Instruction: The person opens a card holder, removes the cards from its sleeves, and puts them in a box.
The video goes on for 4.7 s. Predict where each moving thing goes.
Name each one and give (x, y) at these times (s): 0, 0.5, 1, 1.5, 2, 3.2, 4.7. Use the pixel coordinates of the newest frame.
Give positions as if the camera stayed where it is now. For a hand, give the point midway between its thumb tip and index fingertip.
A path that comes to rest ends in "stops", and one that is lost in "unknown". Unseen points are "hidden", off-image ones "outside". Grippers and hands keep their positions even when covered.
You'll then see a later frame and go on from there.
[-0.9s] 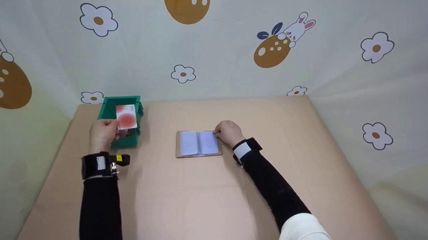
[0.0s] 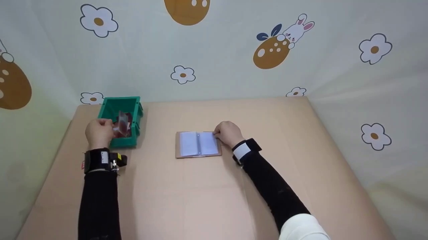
left hand: (106, 123) (110, 125) (136, 127) (165, 133) (179, 144) stops
right hand: (211, 137) (211, 137) (211, 137) (211, 137) (211, 137) (211, 137) (201, 144)

